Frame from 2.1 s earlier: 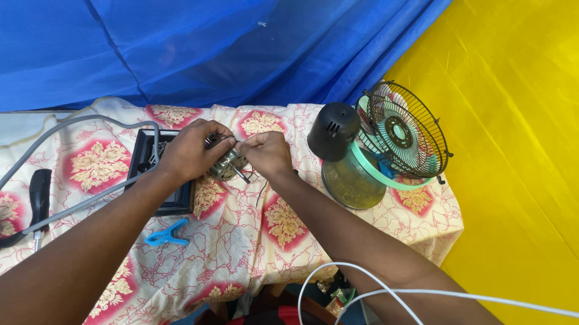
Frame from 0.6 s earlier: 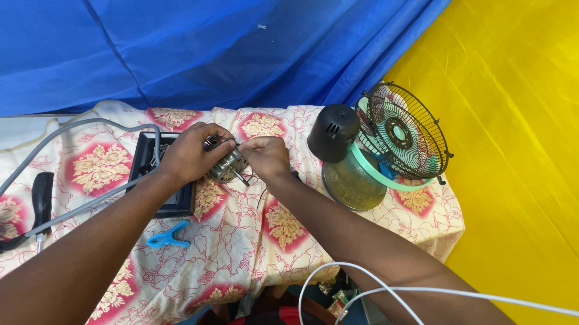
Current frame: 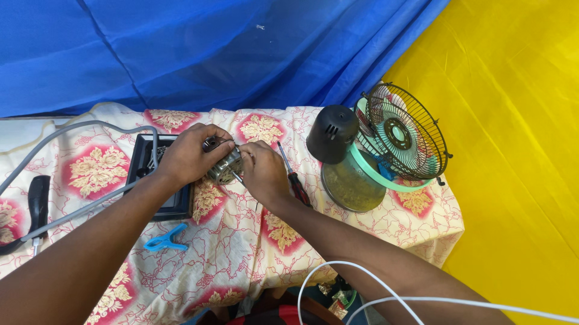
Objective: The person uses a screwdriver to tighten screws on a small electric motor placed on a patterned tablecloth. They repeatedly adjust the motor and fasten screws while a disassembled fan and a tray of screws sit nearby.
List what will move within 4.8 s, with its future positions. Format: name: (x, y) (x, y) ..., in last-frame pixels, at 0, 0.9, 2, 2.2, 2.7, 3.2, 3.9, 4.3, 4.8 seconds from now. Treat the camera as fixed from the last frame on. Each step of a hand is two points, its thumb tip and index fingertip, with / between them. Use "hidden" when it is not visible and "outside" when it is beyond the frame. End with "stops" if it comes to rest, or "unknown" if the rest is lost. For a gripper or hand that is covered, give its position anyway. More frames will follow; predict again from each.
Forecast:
small metal electric motor: (223, 163) (223, 165) (224, 168) (224, 169) (229, 160) (227, 145) stops
left hand: (232, 147)/(226, 141) (233, 149)/(227, 143) (235, 153)/(228, 146) (232, 155)/(222, 148) (242, 179)/(222, 140) (246, 151)/(217, 135) (243, 158)/(217, 137) (227, 153)/(221, 136) (230, 150)/(223, 132)
right hand: (244, 153)/(241, 150) (241, 152)/(244, 154) (241, 156)/(240, 154) (241, 158)/(241, 155) (240, 154)/(242, 154) (240, 143)/(243, 145) (241, 145)/(244, 142) (244, 143)/(248, 137) (243, 139)/(247, 134)

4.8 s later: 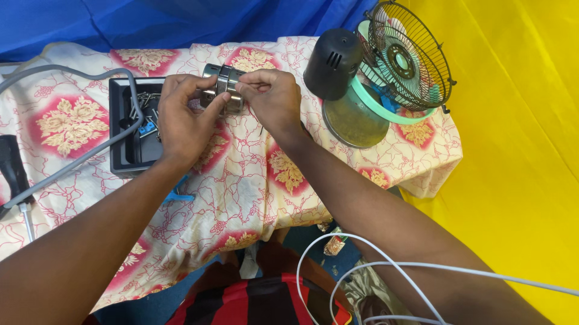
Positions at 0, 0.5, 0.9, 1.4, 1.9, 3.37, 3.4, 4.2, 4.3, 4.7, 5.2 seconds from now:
red and black screwdriver: (301, 131) (301, 131) (301, 131) (301, 131) (301, 131) (301, 131) (301, 131) (284, 104) (282, 102) (288, 110) (285, 97)
left hand: (226, 100)/(215, 78) (226, 97)/(213, 77) (225, 99)/(213, 78) (224, 96)/(212, 75) (222, 95)/(213, 74) (222, 89)/(220, 63) (222, 89)/(220, 63) (231, 91)/(226, 71) (229, 90)/(227, 71) (206, 79)/(222, 71) (203, 72)/(193, 66)
right hand: (239, 86)/(242, 79) (235, 86)/(238, 85) (236, 84)/(238, 85) (235, 81)/(238, 83) (221, 90)/(234, 74) (219, 121)/(235, 76) (219, 122)/(235, 77) (273, 119)/(280, 100) (276, 121)/(279, 110) (288, 128)/(293, 113) (284, 104)/(286, 96)

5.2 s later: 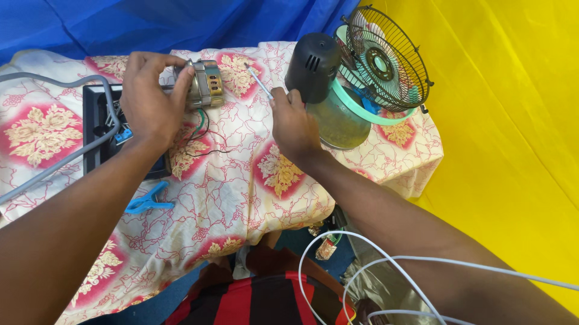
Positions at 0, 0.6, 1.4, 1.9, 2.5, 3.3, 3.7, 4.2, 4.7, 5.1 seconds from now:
small metal electric motor: (202, 85) (198, 74) (203, 71) (203, 70) (206, 70) (207, 65) (208, 67) (209, 65) (205, 69) (205, 68)
red and black screwdriver: (271, 97) (267, 95) (265, 89) (266, 88) (267, 89) (267, 85) (264, 90) (262, 89) (257, 90) (263, 86)
left hand: (189, 74)/(178, 68) (206, 71)/(179, 52) (222, 73)/(195, 50) (223, 72)/(197, 51) (223, 74)/(203, 50) (223, 72)/(204, 46) (227, 76)/(206, 48) (226, 72)/(207, 44) (226, 77)/(203, 48) (224, 74)/(203, 47)
right hand: (271, 104)/(273, 97) (264, 103)/(267, 93) (259, 99)/(259, 86) (259, 95)/(257, 80) (257, 103)/(265, 86) (266, 95)/(269, 95) (263, 104)/(270, 98) (258, 105)/(268, 98) (263, 101)/(265, 113) (266, 93)/(270, 98)

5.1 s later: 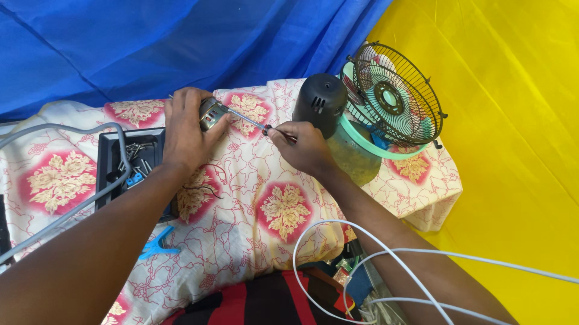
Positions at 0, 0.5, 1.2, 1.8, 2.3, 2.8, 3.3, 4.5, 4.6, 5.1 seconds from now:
right hand: (270, 133)/(274, 137) (269, 134)/(273, 138) (265, 142)/(271, 134) (266, 143)/(272, 135) (265, 141)/(270, 136) (262, 140)/(268, 130) (269, 128)/(271, 138) (264, 125)/(275, 147) (258, 133)/(268, 126) (264, 122)/(267, 138)

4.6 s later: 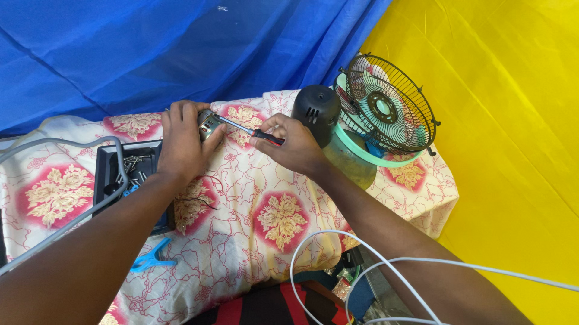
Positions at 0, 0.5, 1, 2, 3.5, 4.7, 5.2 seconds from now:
red and black screwdriver: (256, 134) (255, 135) (253, 135) (248, 139) (250, 138) (252, 146) (276, 156)
left hand: (224, 128)/(203, 105) (227, 128)/(206, 106) (224, 127)/(204, 105) (226, 134)/(210, 110) (227, 133)/(211, 106) (220, 138)/(191, 92) (218, 125)/(182, 103)
right hand: (254, 142)/(263, 134) (259, 130)/(262, 146) (251, 142)/(257, 144) (251, 142)/(248, 137) (246, 144)/(241, 131) (251, 154)/(250, 148) (278, 167)/(279, 148)

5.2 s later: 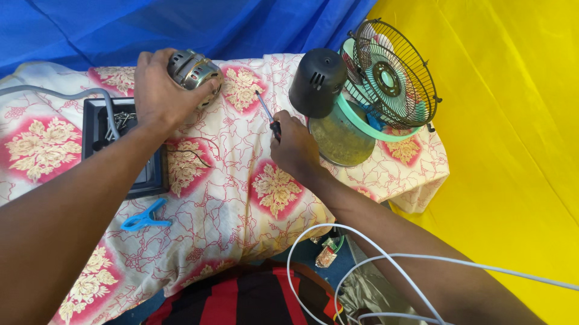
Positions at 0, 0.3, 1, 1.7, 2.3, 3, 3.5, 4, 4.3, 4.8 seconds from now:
small metal electric motor: (194, 76) (199, 35) (230, 80) (235, 109) (229, 113) (230, 112) (231, 113) (235, 103) stops
red and black screwdriver: (274, 125) (272, 130) (272, 138) stops
left hand: (214, 86)/(175, 58) (208, 61)/(176, 16) (247, 111)/(205, 66) (236, 138)/(216, 89) (151, 107)/(152, 104) (144, 137)/(126, 119) (155, 118)/(113, 106) (195, 106)/(188, 115) (121, 97)/(111, 95) (120, 119)/(93, 107)
right hand: (274, 137)/(277, 118) (272, 143)/(275, 126) (232, 109)/(256, 64) (237, 139)/(251, 97) (238, 143)/(246, 101) (240, 142)/(246, 98) (239, 141)/(248, 99) (185, 119)/(189, 93) (205, 109)/(205, 105) (201, 108)/(205, 110)

